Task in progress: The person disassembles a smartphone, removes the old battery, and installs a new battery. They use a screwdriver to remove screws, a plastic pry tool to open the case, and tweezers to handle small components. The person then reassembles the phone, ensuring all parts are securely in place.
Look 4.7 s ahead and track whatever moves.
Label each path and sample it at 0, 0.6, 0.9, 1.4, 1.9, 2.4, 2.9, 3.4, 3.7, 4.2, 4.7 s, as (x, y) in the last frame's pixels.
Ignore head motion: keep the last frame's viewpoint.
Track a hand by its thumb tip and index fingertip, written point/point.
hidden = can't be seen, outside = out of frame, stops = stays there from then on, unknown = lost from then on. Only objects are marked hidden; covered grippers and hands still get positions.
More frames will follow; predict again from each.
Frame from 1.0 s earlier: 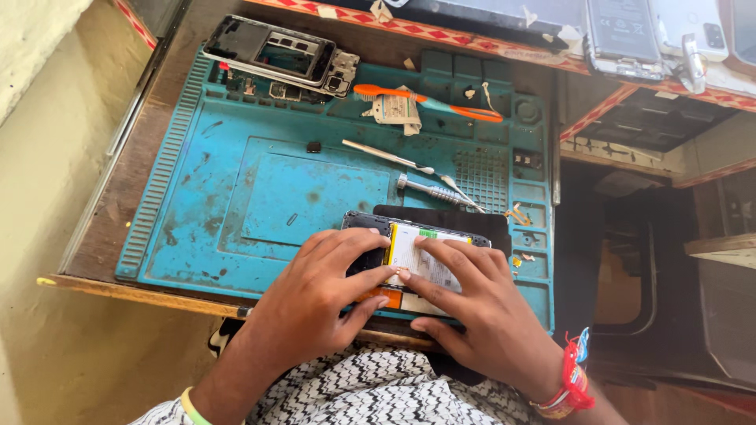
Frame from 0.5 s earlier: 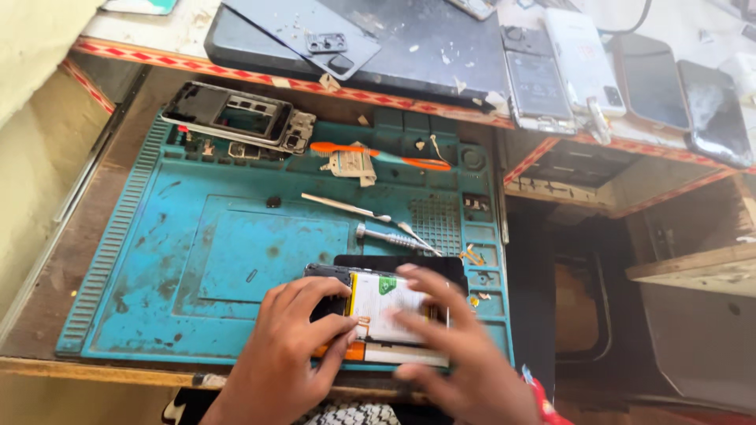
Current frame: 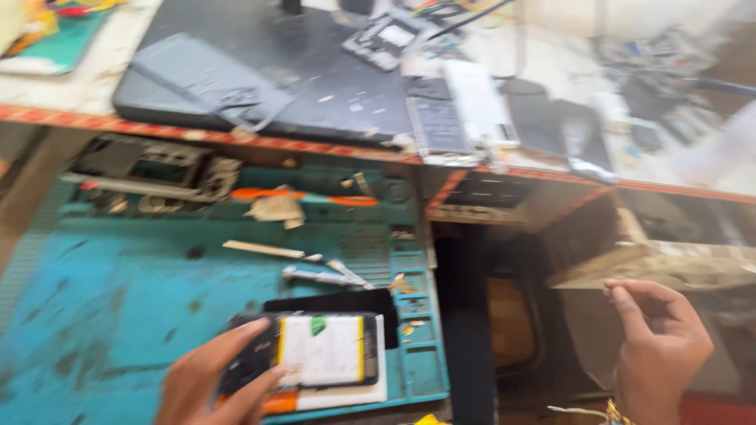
left hand: (267, 389)/(269, 366) (162, 325)/(169, 295) (192, 349)/(161, 307) (189, 349)/(161, 311) (199, 358)/(169, 320) (202, 357)/(178, 322) (200, 360)/(179, 324) stops
right hand: (615, 290)/(620, 283) (672, 163)/(671, 158) (652, 160)/(654, 156) (642, 168)/(659, 162) (640, 164)/(645, 166) (663, 163)/(666, 159) (660, 162)/(667, 162) (660, 161)/(668, 161) (664, 164)/(668, 164) (653, 170)/(659, 168) (658, 173)/(665, 165)

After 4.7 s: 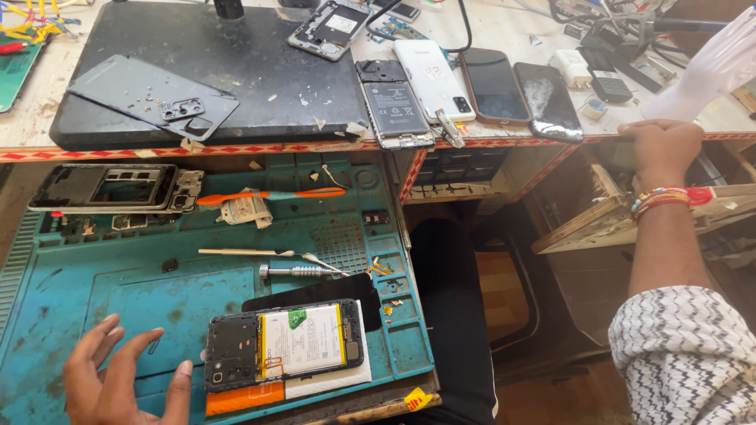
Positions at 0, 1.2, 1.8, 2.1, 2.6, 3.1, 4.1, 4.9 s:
small piece of clear tape: hidden hidden hidden (375, 364) (278, 414) (231, 414) (282, 365) (266, 369)
left hand: (180, 368)/(156, 340) (181, 367)/(158, 338) (174, 369)/(148, 339) (184, 412)/(185, 398) outside (220, 419)/(218, 419) outside/(220, 392) outside/(233, 389)
right hand: (622, 131)/(628, 123) (613, 122)/(629, 131) (634, 132)/(657, 121) (392, 380)/(389, 365) (307, 410)/(312, 413) outside/(307, 349) (288, 366)/(294, 370) (268, 364)/(285, 373)

